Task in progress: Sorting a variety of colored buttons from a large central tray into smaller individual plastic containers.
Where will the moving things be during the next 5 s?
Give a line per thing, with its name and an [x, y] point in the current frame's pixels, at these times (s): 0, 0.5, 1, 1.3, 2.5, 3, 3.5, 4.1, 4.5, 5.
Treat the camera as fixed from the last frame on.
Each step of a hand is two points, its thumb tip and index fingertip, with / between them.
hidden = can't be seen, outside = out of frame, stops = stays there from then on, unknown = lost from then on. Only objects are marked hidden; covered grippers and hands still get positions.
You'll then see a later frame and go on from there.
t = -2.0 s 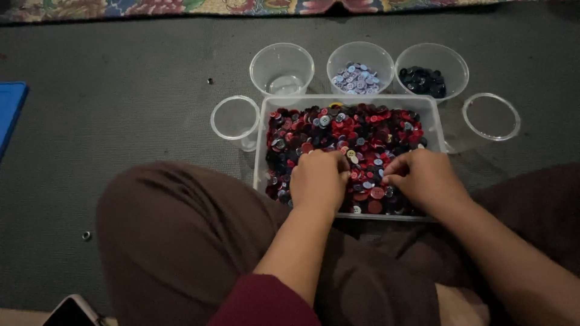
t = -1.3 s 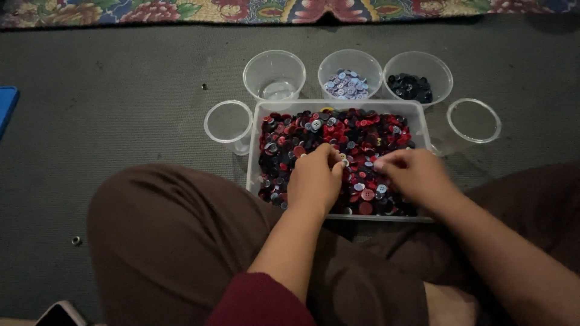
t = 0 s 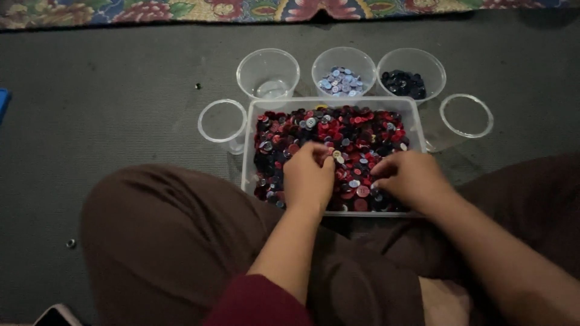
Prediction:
small light blue button: [374, 187] [373, 195] [368, 168] [373, 160] hidden hidden hidden hidden hidden hidden
small lavender button: hidden hidden hidden hidden hidden [366, 165] [372, 109] hidden hidden hidden
small lavender button: hidden hidden hidden hidden hidden hidden [356, 157] [345, 90] hidden hidden
small lavender button: hidden hidden hidden hidden hidden hidden hidden hidden [364, 177] [369, 156]
left hand: [330, 161]/[328, 156] [321, 164]/[319, 159] [335, 174]/[327, 164] [334, 174]/[325, 164] [343, 169]/[340, 165] [352, 172]/[353, 167] [353, 162]/[352, 161] [347, 96]/[342, 96] [325, 146]/[323, 144] [321, 152]/[321, 152]
right hand: [379, 185]/[374, 176] [382, 199]/[379, 192] [375, 175]/[369, 168] [379, 165]/[380, 165] [375, 176]/[375, 166] [374, 170]/[376, 168] [377, 110]/[375, 119] [372, 184]/[370, 175] [373, 180]/[371, 173] [375, 163]/[378, 164]

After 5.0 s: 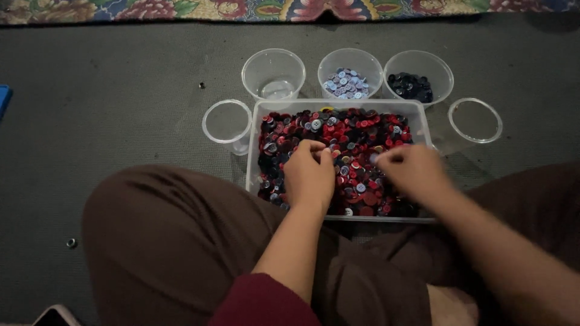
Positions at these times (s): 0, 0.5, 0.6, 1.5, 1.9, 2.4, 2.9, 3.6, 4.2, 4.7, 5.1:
small lavender button: hidden hidden hidden hidden hidden hidden hidden [347, 171] [366, 146] hidden hidden
left hand: [325, 153]/[325, 154] [342, 165]/[341, 164] [348, 171]/[346, 169] [350, 181]/[349, 176] [346, 170]/[349, 167] [320, 156]/[320, 160] [338, 183]/[337, 176] [333, 147]/[330, 144] [349, 175]/[349, 168] [356, 165]/[359, 156] [348, 164]/[352, 164]
right hand: [379, 165]/[381, 167] [383, 144]/[384, 144] [385, 165]/[385, 162] [378, 150]/[378, 152] [382, 128]/[384, 128] [362, 187]/[360, 176] [360, 183]/[361, 176] [352, 173]/[353, 167] [373, 150]/[375, 152] [381, 134]/[381, 133] [364, 171]/[360, 159]

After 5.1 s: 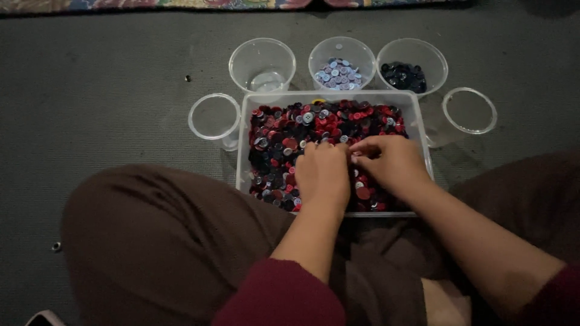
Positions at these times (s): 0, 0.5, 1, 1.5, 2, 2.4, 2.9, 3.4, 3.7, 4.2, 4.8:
small lavender button: [352, 154] [353, 142] hidden hidden hidden hidden hidden hidden hidden hidden hidden
small light blue button: hidden hidden hidden hidden hidden [377, 147] [366, 140] [364, 77] hidden hidden hidden
left hand: [340, 158]/[344, 157] [327, 157]/[325, 156] [333, 112]/[337, 121] [332, 146]/[329, 144] [324, 148]/[321, 145] [311, 138]/[308, 133] [333, 151]/[332, 146] [332, 151]/[328, 144] [314, 142]/[313, 135] [291, 127]/[294, 117] [301, 130]/[300, 129]
right hand: [356, 164]/[353, 152] [359, 146]/[361, 147] [375, 122]/[370, 121] [354, 157]/[356, 140] [358, 143]/[370, 127] [359, 185]/[337, 177] [373, 144]/[370, 140] [369, 80]/[370, 82] [356, 131]/[359, 134] [341, 115]/[338, 113] [333, 122]/[330, 123]

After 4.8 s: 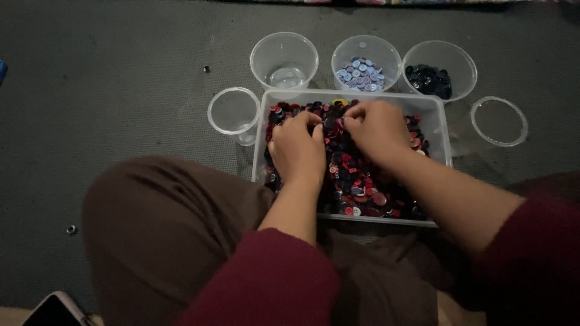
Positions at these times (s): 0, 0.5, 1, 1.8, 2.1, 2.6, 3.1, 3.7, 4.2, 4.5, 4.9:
left hand: [319, 129]/[318, 127] [340, 136]/[336, 138] [338, 94]/[323, 89] [347, 183]/[291, 153] [356, 194]/[309, 169] [338, 148]/[339, 146] [345, 143]/[337, 139] [358, 150]/[355, 146] [351, 176]/[354, 164] [320, 153]/[318, 131] [341, 159]/[338, 151]
right hand: [352, 123]/[349, 123] [391, 77]/[396, 58] [397, 165]/[395, 146] [388, 201]/[396, 188] [366, 207]/[382, 185] [366, 157]/[363, 148] [389, 83]/[389, 77] [358, 187]/[346, 181] [372, 172]/[356, 161] [398, 166]/[384, 136] [375, 164]/[370, 154]

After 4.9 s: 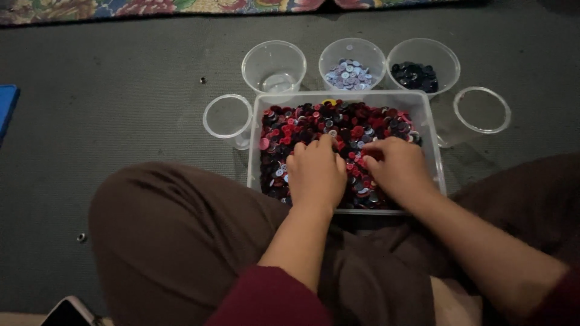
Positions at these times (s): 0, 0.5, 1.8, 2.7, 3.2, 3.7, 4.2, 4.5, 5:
left hand: [335, 158]/[332, 150] [336, 158]/[334, 152] [338, 154]/[334, 154] [363, 121]/[353, 118] [354, 166]/[349, 152] [343, 154]/[347, 145] [344, 154]/[350, 151] [341, 151]/[341, 146] [345, 152]/[351, 145]
right hand: [369, 161]/[364, 152] [370, 167]/[372, 161] [381, 158]/[378, 151] [380, 140]/[377, 132] [374, 144]/[376, 137] [364, 158]/[368, 143] [381, 162]/[381, 146] [378, 149]/[388, 134] [379, 152]/[389, 135]

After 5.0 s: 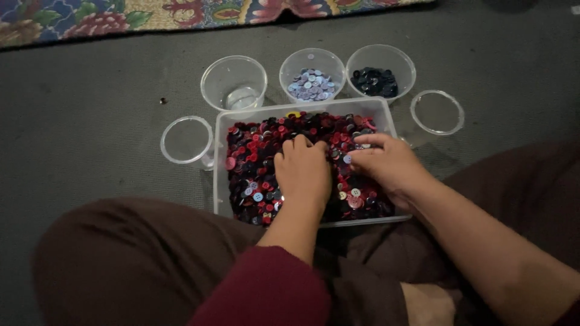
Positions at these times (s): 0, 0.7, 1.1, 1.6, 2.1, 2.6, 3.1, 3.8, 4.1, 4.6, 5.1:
small lavender button: hidden hidden [316, 163] [304, 155] [287, 108] hidden hidden hidden hidden hidden hidden
small light blue button: hidden hidden hidden hidden hidden hidden hidden hidden [283, 164] [307, 154] hidden
left hand: [317, 160]/[322, 153] [317, 172]/[309, 169] [314, 166]/[307, 167] [303, 159]/[301, 160] [286, 111]/[281, 105] [283, 174]/[269, 163] [268, 182]/[266, 172] [277, 181]/[282, 178] [279, 167]/[281, 166] [300, 161]/[305, 164] [303, 135]/[295, 132]
right hand: [349, 159]/[358, 140] [346, 144]/[345, 136] [339, 172]/[329, 155] [367, 155]/[364, 149] [348, 180]/[344, 173] [348, 161]/[351, 158] [340, 109]/[342, 97] [338, 195]/[318, 176] [361, 176]/[346, 168] [363, 174]/[365, 169] [346, 134]/[350, 134]

